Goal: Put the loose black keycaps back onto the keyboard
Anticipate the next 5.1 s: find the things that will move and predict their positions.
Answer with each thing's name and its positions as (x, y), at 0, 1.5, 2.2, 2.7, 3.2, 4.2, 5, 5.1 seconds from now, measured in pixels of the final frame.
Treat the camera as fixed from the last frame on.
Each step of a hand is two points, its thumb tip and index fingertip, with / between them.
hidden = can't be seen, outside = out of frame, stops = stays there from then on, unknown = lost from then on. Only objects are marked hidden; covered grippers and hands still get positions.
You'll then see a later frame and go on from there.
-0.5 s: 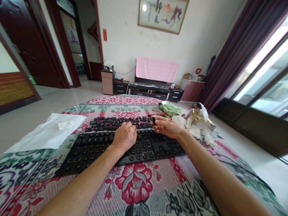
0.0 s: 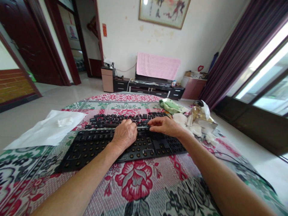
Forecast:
black keycap: (149, 128) (144, 133) stops
black keycap: hidden hidden hidden hidden (149, 114) (152, 125) (152, 133) (152, 133)
right hand: (151, 130)/(148, 126) (148, 134)/(144, 135) (148, 134)/(146, 137) (152, 111)/(151, 111) (150, 112)/(149, 112) (155, 126)/(152, 125) (156, 134)/(152, 133) (156, 134)/(152, 133)

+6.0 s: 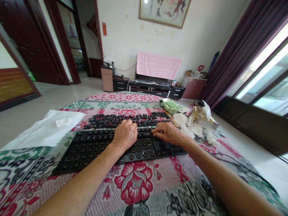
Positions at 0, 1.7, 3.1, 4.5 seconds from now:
black keycap: hidden (153, 112) (156, 133) (156, 133)
left hand: (136, 128)/(134, 132) (143, 129)/(142, 131) stops
right hand: (156, 134)/(151, 135) (153, 110)/(152, 111) (159, 134)/(156, 133) (160, 133)/(155, 132)

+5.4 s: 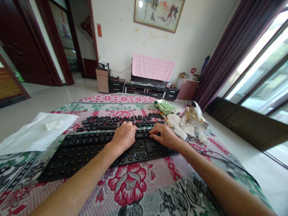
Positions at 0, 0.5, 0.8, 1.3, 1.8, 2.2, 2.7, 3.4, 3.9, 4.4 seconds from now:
black keycap: hidden hidden hidden hidden hidden hidden (150, 113) (152, 115) (153, 132) (153, 134)
left hand: (136, 131)/(136, 132) (134, 131)/(135, 132) (130, 131)/(133, 132) (128, 132)/(132, 134) (137, 130)/(139, 132) stops
right hand: (152, 136)/(150, 135) (152, 136)/(151, 135) (152, 136)/(150, 135) (152, 135)/(151, 135) (152, 135)/(150, 134) (154, 124)/(153, 128) (151, 113)/(149, 112) (155, 116)/(152, 116) (156, 133)/(152, 132) (156, 135)/(152, 133)

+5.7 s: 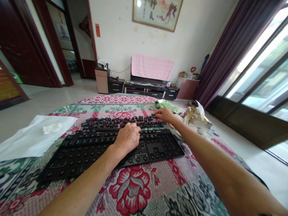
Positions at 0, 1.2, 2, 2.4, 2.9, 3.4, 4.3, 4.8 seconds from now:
black keycap: (153, 115) (152, 110) (159, 134) stops
right hand: (157, 115)/(155, 114) (153, 111)/(152, 111) (162, 136)/(159, 135) stops

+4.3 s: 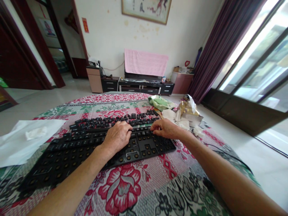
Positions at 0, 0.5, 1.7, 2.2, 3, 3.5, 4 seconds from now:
right hand: (156, 132)/(152, 131) (156, 132)/(152, 131) (156, 132)/(151, 132) (156, 132)/(151, 131) (156, 131)/(151, 132) (180, 126)/(178, 127) (168, 131)/(172, 135)

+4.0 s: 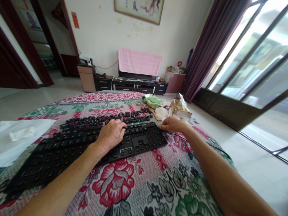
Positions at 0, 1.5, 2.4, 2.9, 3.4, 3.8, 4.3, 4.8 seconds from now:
wire keycap puller with black handle: (161, 127) (157, 121) (159, 107) (158, 108) (153, 111) (146, 116) (146, 117) (141, 125)
left hand: (124, 129)/(126, 128) (124, 129)/(126, 127) (124, 129)/(126, 128) (124, 129)/(126, 128) (124, 129)/(126, 128) (124, 129)/(125, 128) (124, 129)/(126, 128) (123, 122)/(126, 111)
right hand: (160, 128)/(164, 131) (155, 121)/(153, 122) (156, 109)/(154, 112) (156, 109)/(152, 113) (153, 113)/(146, 113) (142, 120)/(138, 117) (142, 122)/(138, 119) (141, 127)/(135, 128)

